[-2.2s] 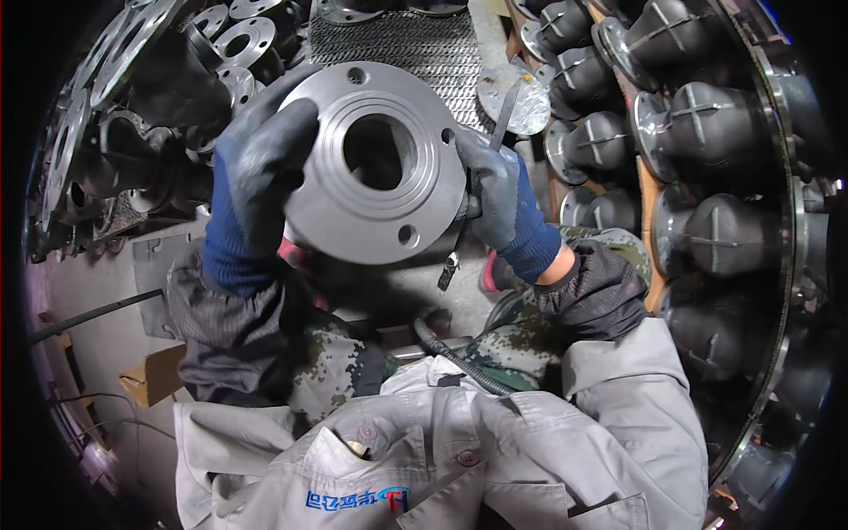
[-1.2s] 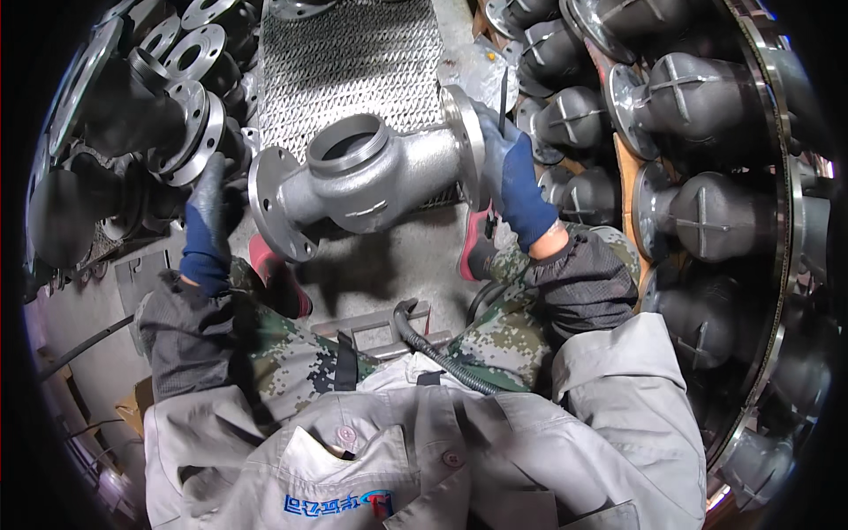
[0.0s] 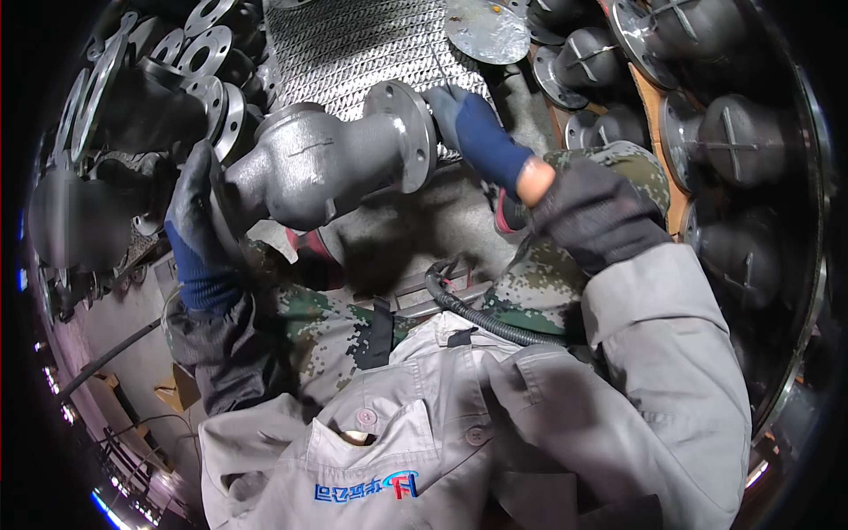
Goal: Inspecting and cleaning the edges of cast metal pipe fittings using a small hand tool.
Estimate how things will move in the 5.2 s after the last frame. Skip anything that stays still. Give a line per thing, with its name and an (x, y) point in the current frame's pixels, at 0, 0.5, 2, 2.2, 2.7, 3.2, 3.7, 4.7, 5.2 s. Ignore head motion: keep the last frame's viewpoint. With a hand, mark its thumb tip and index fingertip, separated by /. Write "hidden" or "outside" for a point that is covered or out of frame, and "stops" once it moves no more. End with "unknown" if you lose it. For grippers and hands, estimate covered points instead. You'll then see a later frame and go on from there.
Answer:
gray flanged cast pipe fitting: (315, 164) (349, 107) (329, 138) (330, 140) (329, 136) (317, 144) stops
thin metal scraper tool: (443, 77) hidden hidden hidden hidden (408, 160) (398, 152) (403, 151) (408, 156)
left hand: (208, 165)/(210, 144) (288, 117)/(251, 51) (248, 200)/(202, 128) (250, 207)/(207, 130) (255, 174)/(216, 105) (245, 165)/(205, 112) (250, 163)/(207, 121) (252, 159)/(208, 109) (252, 150)/(209, 106)
right hand: (431, 107)/(429, 110) (446, 81)/(447, 91) (497, 71)/(492, 61) (497, 70)/(492, 63) (474, 63)/(466, 55) (412, 168)/(391, 139) (417, 165)/(387, 132) (418, 170)/(394, 138) (433, 175)/(399, 142)

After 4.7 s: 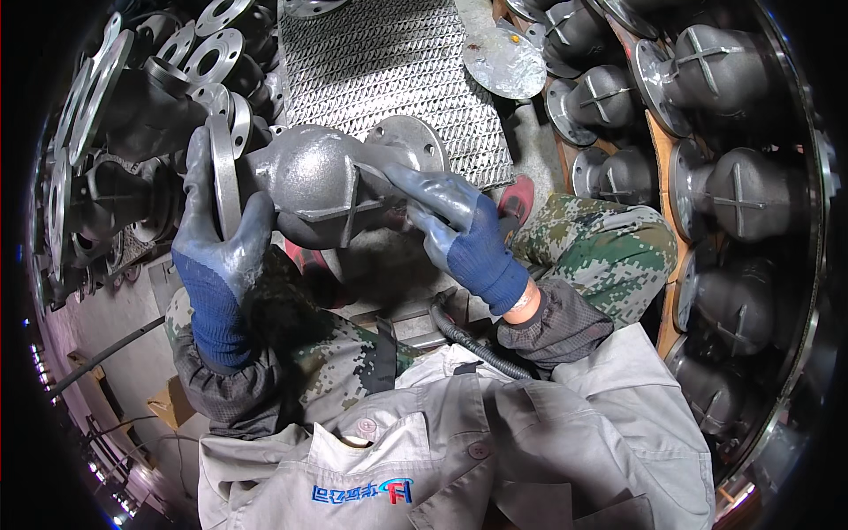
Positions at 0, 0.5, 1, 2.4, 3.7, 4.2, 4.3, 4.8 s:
gray flanged cast pipe fitting: (322, 183) (318, 183) (327, 183) (327, 183) (315, 182) (304, 184) stops
thin metal scraper tool: (411, 193) (416, 202) (596, 166) (594, 161) (427, 182) (434, 195) stops
left hand: (256, 196)/(209, 136) (257, 189)/(210, 134) (275, 184)/(224, 125) (277, 179)/(227, 115) (246, 191)/(207, 138) (223, 223)/(216, 184) (222, 226)/(213, 185) (226, 214)/(197, 175)
right hand: (424, 213)/(402, 180) (441, 221)/(409, 188) (457, 186)/(421, 148) (446, 192)/(432, 163) (434, 197)/(411, 161) (404, 206)/(371, 168) (402, 204)/(369, 169) (408, 198)/(369, 166)

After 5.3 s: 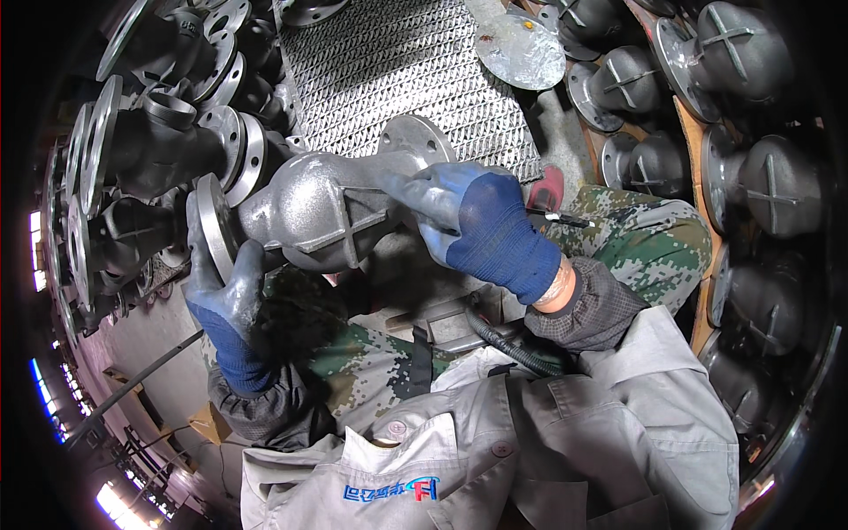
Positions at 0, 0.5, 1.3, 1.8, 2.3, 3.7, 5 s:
gray flanged cast pipe fitting: (322, 208) (323, 208) (320, 209) (320, 210) (332, 206) (386, 192) (386, 195)
thin metal scraper tool: (461, 203) (454, 194) (422, 204) (383, 158) hidden (495, 179) (524, 150)
left hand: (248, 237)/(224, 211) (249, 247)/(217, 205) (249, 248)/(221, 208) (245, 243)/(221, 212) (246, 258)/(233, 233) (298, 216)/(315, 218) (304, 220)/(318, 223)
right hand: (435, 208)/(386, 177) (424, 205)/(392, 170) (348, 182)/(363, 121) (358, 164)/(367, 116) (466, 130)/(461, 134) (462, 180)/(409, 149) (440, 187)/(408, 168)

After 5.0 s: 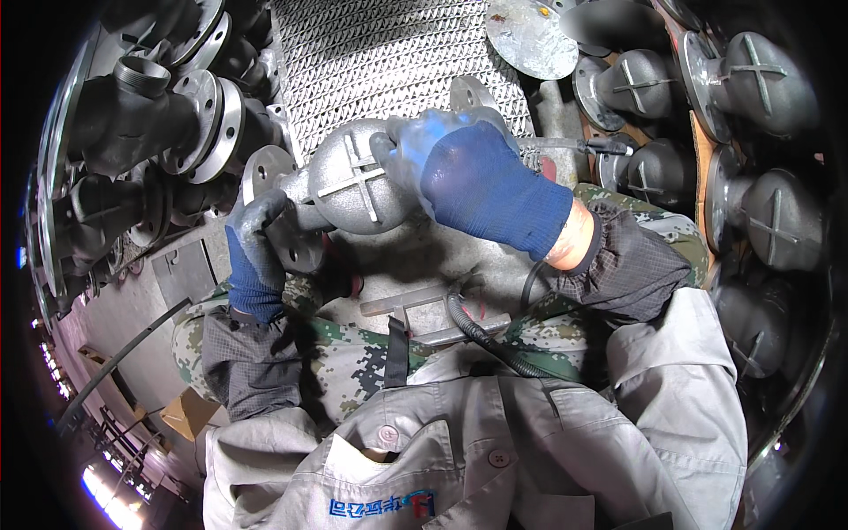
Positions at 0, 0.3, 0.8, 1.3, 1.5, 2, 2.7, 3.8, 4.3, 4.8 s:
gray flanged cast pipe fitting: (367, 175) (365, 175) (365, 177) (364, 176) (365, 176) (364, 176) (364, 181) (376, 172) (377, 126) (381, 127)
thin metal scraper tool: (523, 142) (533, 114) (529, 122) (537, 119) (532, 117) (533, 114) (504, 51) hidden (506, 135) (505, 107)
left hand: (276, 198)/(292, 201) (273, 195)/(291, 196) (271, 200)/(282, 189) (273, 199)/(291, 189) (275, 205)/(287, 194) (267, 198)/(286, 194) (272, 199)/(287, 190) (275, 197)/(277, 170) (290, 115)/(293, 117) (292, 115)/(296, 119)
right hand: (426, 173)/(393, 149) (413, 162)/(392, 145) (413, 169)/(395, 153) (415, 166)/(394, 154) (412, 159)/(393, 147) (410, 153)/(391, 139) (407, 147)/(391, 139) (510, 73)/(473, 41) (495, 129)/(440, 91) (433, 116)/(406, 93)

